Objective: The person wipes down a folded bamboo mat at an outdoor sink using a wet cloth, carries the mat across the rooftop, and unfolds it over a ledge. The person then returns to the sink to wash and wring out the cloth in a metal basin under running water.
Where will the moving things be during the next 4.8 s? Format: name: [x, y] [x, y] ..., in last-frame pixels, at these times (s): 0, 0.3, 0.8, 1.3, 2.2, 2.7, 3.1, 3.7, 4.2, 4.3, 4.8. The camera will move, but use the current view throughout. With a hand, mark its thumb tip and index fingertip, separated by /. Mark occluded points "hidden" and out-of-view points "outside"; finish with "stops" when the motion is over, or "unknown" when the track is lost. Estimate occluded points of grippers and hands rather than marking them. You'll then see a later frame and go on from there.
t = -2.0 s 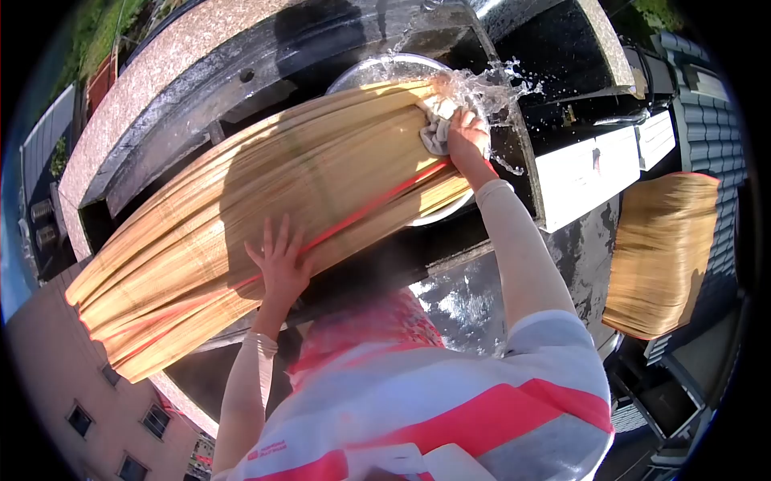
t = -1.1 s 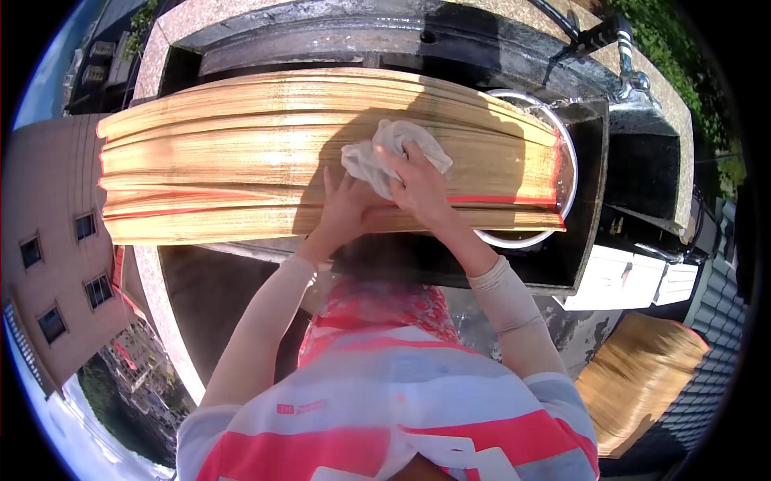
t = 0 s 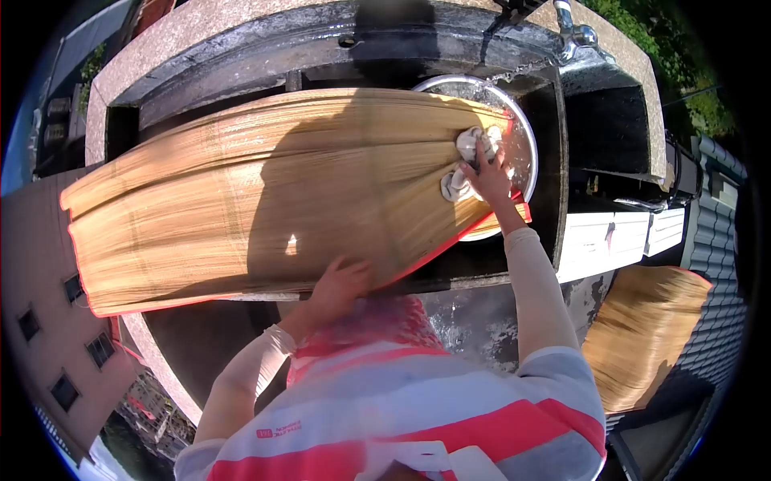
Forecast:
folded bamboo mat with red trim: [295, 198] [274, 196] [310, 194] [322, 165] [320, 176] [328, 166] [309, 180] [268, 184] [279, 178] [282, 179] [305, 192]
white cloth: [471, 159] [465, 158] [279, 187] [505, 173] [371, 186] [486, 158] [332, 152] [476, 161] [450, 158] [391, 144] [364, 133]
left hand: [362, 295]/[369, 280] [337, 257]/[336, 236] [248, 180]/[247, 166] [199, 80]/[206, 69] [253, 268]/[264, 261] [285, 260]/[310, 232] [274, 294]/[300, 279] [209, 187]/[209, 171] [225, 114]/[229, 93] [207, 120]/[211, 100] [211, 190]/[224, 174]
right hand: [464, 166]/[481, 141] [474, 146]/[479, 133] [291, 197]/[277, 185] [520, 176]/[521, 166] [393, 199]/[385, 187] [492, 161]/[495, 151] [329, 179]/[323, 163] [489, 159]/[488, 147] [460, 149]/[457, 138] [399, 136]/[394, 122] [398, 133]/[389, 109]

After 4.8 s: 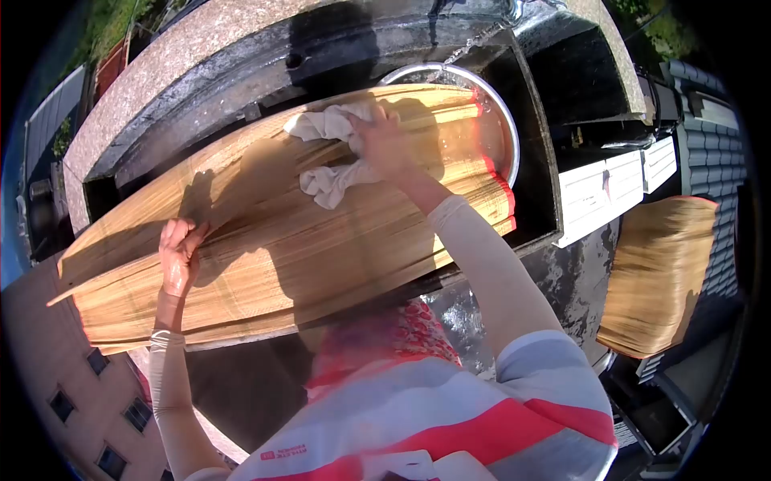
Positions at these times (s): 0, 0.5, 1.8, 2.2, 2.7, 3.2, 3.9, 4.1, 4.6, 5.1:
folded bamboo mat with red trim: [289, 222] [289, 252] [311, 204] [299, 207] [263, 264] [273, 258] [286, 242] [253, 186] [254, 216] [276, 241]
white cloth: [334, 148] [450, 163] [427, 126] [420, 114] [368, 195] [256, 228] [454, 168] [491, 159] [295, 188] [421, 187]
left hand: [198, 244]/[206, 225] [262, 333]/[266, 318] [230, 146]/[226, 133] [226, 137]/[220, 134] [220, 232]/[231, 205] [297, 331]/[301, 313] [227, 175]/[219, 163] [162, 126]/[150, 123] [248, 281]/[257, 273] [264, 318]/[272, 309]
right hand: [367, 139]/[352, 118] [453, 165]/[443, 153] [404, 137]/[425, 113] [409, 126]/[422, 106] [362, 209]/[371, 179] [257, 266]/[242, 257] [458, 163]/[466, 154] [501, 158]/[512, 143] [294, 244]/[281, 229] [444, 194]/[437, 175]

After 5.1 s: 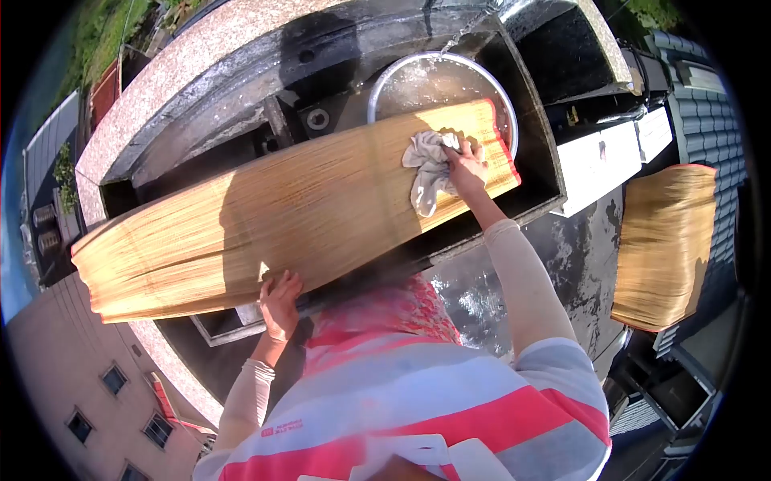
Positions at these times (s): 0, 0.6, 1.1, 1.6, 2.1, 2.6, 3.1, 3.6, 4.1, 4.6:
folded bamboo mat with red trim: [301, 219] [351, 189] [334, 189] [310, 199] [313, 176] [328, 169] [329, 174] [334, 181] [347, 173] [359, 164]
white cloth: [430, 166] [434, 136] [466, 129] [354, 187] [456, 144] [598, 161] [575, 167] stops
left hand: [292, 295]/[300, 285] [332, 140]/[328, 117] [347, 161]/[361, 131] [378, 242]/[384, 224] [374, 217]/[382, 188] [410, 197]/[401, 176] [454, 148]/[447, 117] [435, 142]/[428, 122] [432, 60]/[415, 37] outside
right hand: [452, 167]/[444, 150] [451, 115]/[455, 103] [492, 112]/[496, 104] [371, 213]/[359, 207] [494, 142]/[491, 128] [622, 164]/[625, 153] [471, 146]/[468, 120] [466, 143]/[478, 142] [462, 133]/[455, 138] [467, 137]/[460, 140]

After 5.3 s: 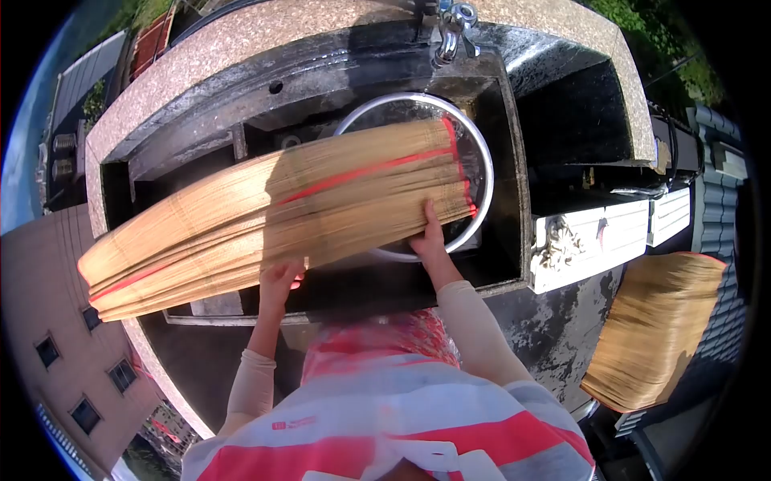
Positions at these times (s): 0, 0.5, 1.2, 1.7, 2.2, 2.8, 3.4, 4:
folded bamboo mat with red trim: [279, 214] [264, 221] [381, 154] [349, 179] [353, 176] [375, 108] [384, 104] [370, 137]
chrome faucet handle: [469, 43] [469, 43] [469, 43] [463, 35] [478, 20] [489, 20] stops
left hand: [298, 260]/[301, 263] [224, 272]/[238, 249] [317, 203]/[329, 175] [374, 250]/[377, 248] [409, 183]/[397, 147] [383, 66]/[379, 45] [392, 181]/[384, 147] [423, 203]/[427, 174]
right hand: [430, 202]/[420, 198] [434, 176]/[433, 168] [625, 152]/[612, 133] [440, 21]/[453, 32] [484, 53]/[477, 33] [451, 132]/[449, 99] [436, 131]/[431, 96] [471, 195]/[467, 177]

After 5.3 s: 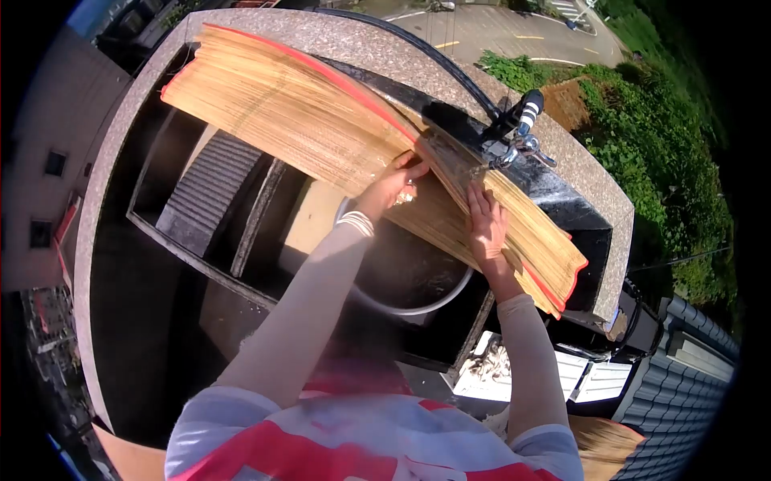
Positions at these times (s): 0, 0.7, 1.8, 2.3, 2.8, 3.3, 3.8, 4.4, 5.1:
folded bamboo mat with red trim: [385, 156] [378, 157] [353, 167] [360, 141] [319, 188] [331, 182] [407, 196] [422, 221] [416, 177]
left hand: [422, 166]/[421, 161] [415, 112]/[420, 118] [325, 86]/[333, 86] [326, 171]/[312, 182] [300, 255]/[303, 253] [332, 236]/[336, 235] [354, 231]/[358, 241] [250, 161]/[262, 159] [326, 163]/[322, 180]
right hand: [472, 213]/[473, 186] [549, 228]/[539, 192] [464, 225]/[460, 187] [433, 256]/[436, 230] [434, 212]/[442, 207] [520, 174]/[533, 175] [436, 219]/[446, 197] [457, 289]/[469, 252] [454, 273]/[446, 277]

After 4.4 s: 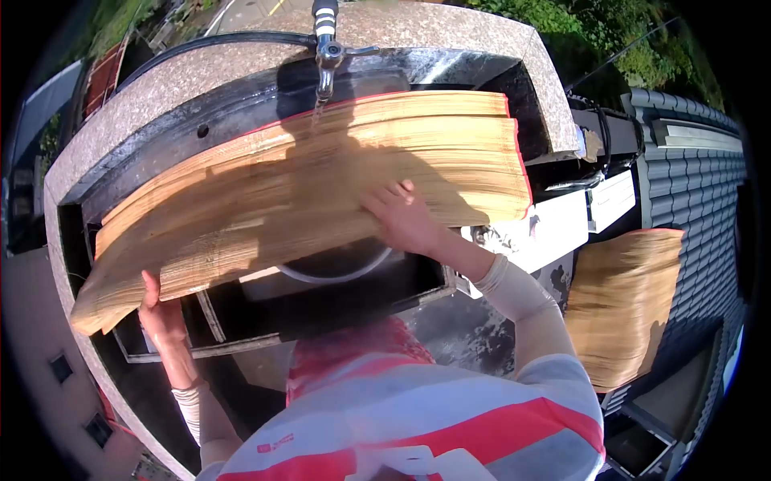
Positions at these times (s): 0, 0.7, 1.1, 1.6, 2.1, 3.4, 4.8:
folded bamboo mat with red trim: [307, 192] [301, 142] [294, 139] [259, 154] [286, 158] [277, 152] [298, 166]
left hand: [140, 275]/[150, 259] [211, 202]/[224, 213] [192, 172]/[194, 171] [76, 238]/[76, 227] [140, 203]/[139, 197] [287, 128]/[290, 92] [297, 166]/[310, 153]
right hand: [379, 230]/[363, 192] [381, 207]/[380, 213] [383, 171]/[382, 166] [325, 180]/[322, 173] [381, 182]/[371, 178] [383, 146]/[383, 144] [362, 192]/[349, 138]

